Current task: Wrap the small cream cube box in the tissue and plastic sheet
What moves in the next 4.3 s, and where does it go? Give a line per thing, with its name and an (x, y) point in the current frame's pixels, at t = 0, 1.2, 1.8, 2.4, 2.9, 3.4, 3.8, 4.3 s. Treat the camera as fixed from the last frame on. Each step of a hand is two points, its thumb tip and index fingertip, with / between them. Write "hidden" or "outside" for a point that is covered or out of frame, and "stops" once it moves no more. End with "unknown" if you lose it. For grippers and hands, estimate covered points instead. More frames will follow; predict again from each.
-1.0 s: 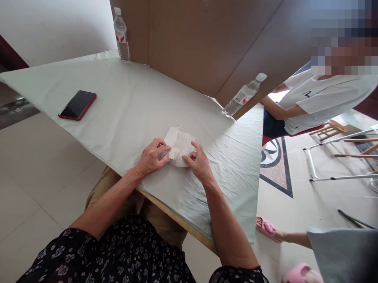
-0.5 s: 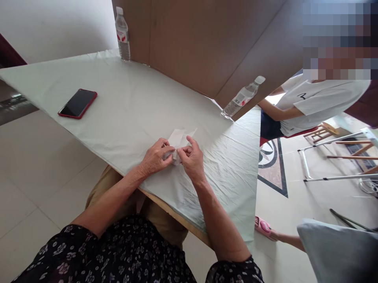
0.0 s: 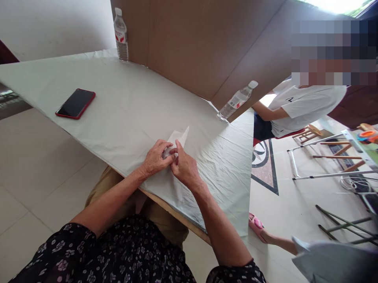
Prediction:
left hand: (169, 155)/(172, 146) (161, 164)/(161, 153) unknown
right hand: (173, 161)/(173, 140) (193, 174)/(191, 169) outside unknown

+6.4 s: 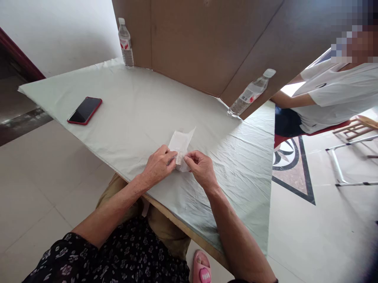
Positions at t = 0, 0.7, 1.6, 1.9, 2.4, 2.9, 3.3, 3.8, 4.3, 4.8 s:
left hand: (172, 158)/(176, 155) (169, 170)/(170, 152) (166, 154)/(165, 156) (170, 164)/(174, 162) (166, 168)/(177, 163) (170, 168)/(178, 165) (171, 171)/(180, 164) (173, 162)/(177, 164) (176, 158)/(173, 160) (176, 159)/(176, 154)
right hand: (185, 157)/(185, 160) (176, 166)/(184, 155) (175, 164)/(173, 157) (177, 164)/(175, 154) (193, 165)/(197, 166) (186, 160)/(188, 165) (180, 157)/(178, 163) (177, 163)/(176, 160) (179, 165)/(177, 161) (186, 159)/(184, 153)

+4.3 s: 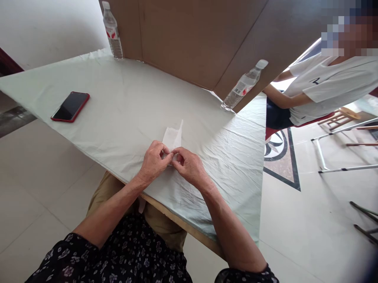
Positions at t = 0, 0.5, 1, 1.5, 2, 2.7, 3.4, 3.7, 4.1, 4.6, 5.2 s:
white translucent tissue sheet: (173, 139) (172, 142) (173, 139) (173, 141) (173, 140) (174, 139) (174, 138) (174, 139) (174, 139) (172, 152) (169, 161)
left hand: (170, 153)/(168, 156) (170, 155)/(171, 149) (170, 154)/(172, 141) (170, 154)/(173, 150) (171, 155)/(176, 148) (170, 155)/(175, 150) (170, 155)/(175, 149) (170, 154)/(175, 150) (170, 154)/(172, 150) (169, 154)/(169, 145) (159, 166)/(170, 153)
right hand: (173, 161)/(172, 157) (181, 154)/(178, 149) (177, 153)/(171, 148) (180, 144)/(183, 141) (172, 142)/(175, 144) (174, 134)/(171, 136) (174, 134)/(172, 135) (175, 135)/(172, 135) (174, 136)/(170, 137) (173, 152)/(168, 149) (175, 165)/(168, 155)

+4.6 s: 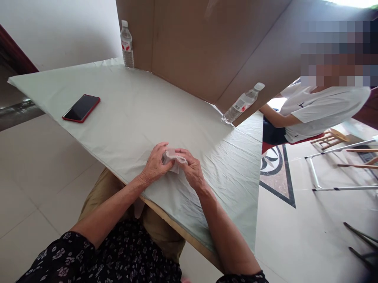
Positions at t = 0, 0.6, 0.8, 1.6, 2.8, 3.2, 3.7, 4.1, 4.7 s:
white translucent tissue sheet: (175, 159) (172, 167) (174, 160) (176, 152) stops
left hand: (172, 160)/(172, 152) (161, 171)/(173, 160) (169, 164)/(175, 153) (178, 155)/(173, 139) (170, 161)/(177, 155) (174, 161)/(176, 150) (171, 167)/(178, 157) (172, 164)/(177, 156) (173, 163)/(177, 156)
right hand: (176, 158)/(171, 155) (177, 171)/(171, 161) (178, 159)/(175, 156) (179, 158)/(180, 151) (172, 167)/(175, 152) (171, 169)/(173, 155) (171, 169)/(173, 156) (184, 160)/(184, 147) (180, 148)/(180, 147)

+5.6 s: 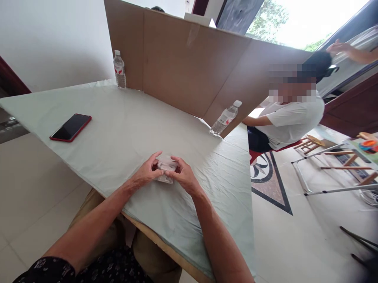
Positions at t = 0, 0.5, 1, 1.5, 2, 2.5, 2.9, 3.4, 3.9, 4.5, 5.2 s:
small cream cube box: (166, 171) (167, 171) (166, 170) (162, 164) (163, 163) (163, 162) (165, 164) (163, 164) (165, 165) (166, 165) (163, 165)
left hand: (165, 171)/(162, 151) (165, 170)/(162, 151) (164, 166)/(162, 150) (161, 160)/(159, 148) (156, 158)/(155, 147) (158, 163)/(154, 147) (160, 165)/(158, 147) (161, 166)/(159, 149) (163, 167)/(161, 150) (159, 170)/(159, 148) (158, 171)/(157, 148)
right hand: (165, 171)/(169, 157) (174, 159)/(174, 153) (168, 151)/(169, 146) (168, 159)/(164, 154) (173, 163)/(177, 149) (161, 172)/(165, 148) (163, 171)/(167, 154) (169, 163)/(168, 159) (169, 161)/(166, 162) (167, 172)/(173, 151) (161, 174)/(166, 155)

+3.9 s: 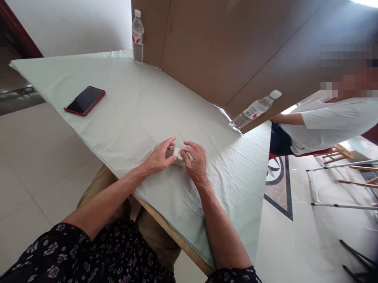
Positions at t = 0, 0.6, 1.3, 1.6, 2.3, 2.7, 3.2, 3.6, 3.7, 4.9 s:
left hand: (176, 157)/(175, 138) (170, 159)/(173, 136) (169, 159)/(171, 135) (169, 159)/(171, 135) (168, 157)/(169, 133) (166, 151)/(165, 128) (156, 134)/(155, 130) (144, 150)/(141, 138) (141, 157)/(139, 143) (140, 167)/(144, 154)
right hand: (183, 151)/(179, 152) (180, 162)/(187, 141) (172, 163)/(180, 144) (172, 163)/(178, 147) (170, 164)/(181, 142) (170, 163)/(176, 145) (191, 154)/(193, 145) (230, 181)/(238, 179) (232, 184)/(241, 182) (168, 163)/(173, 143)

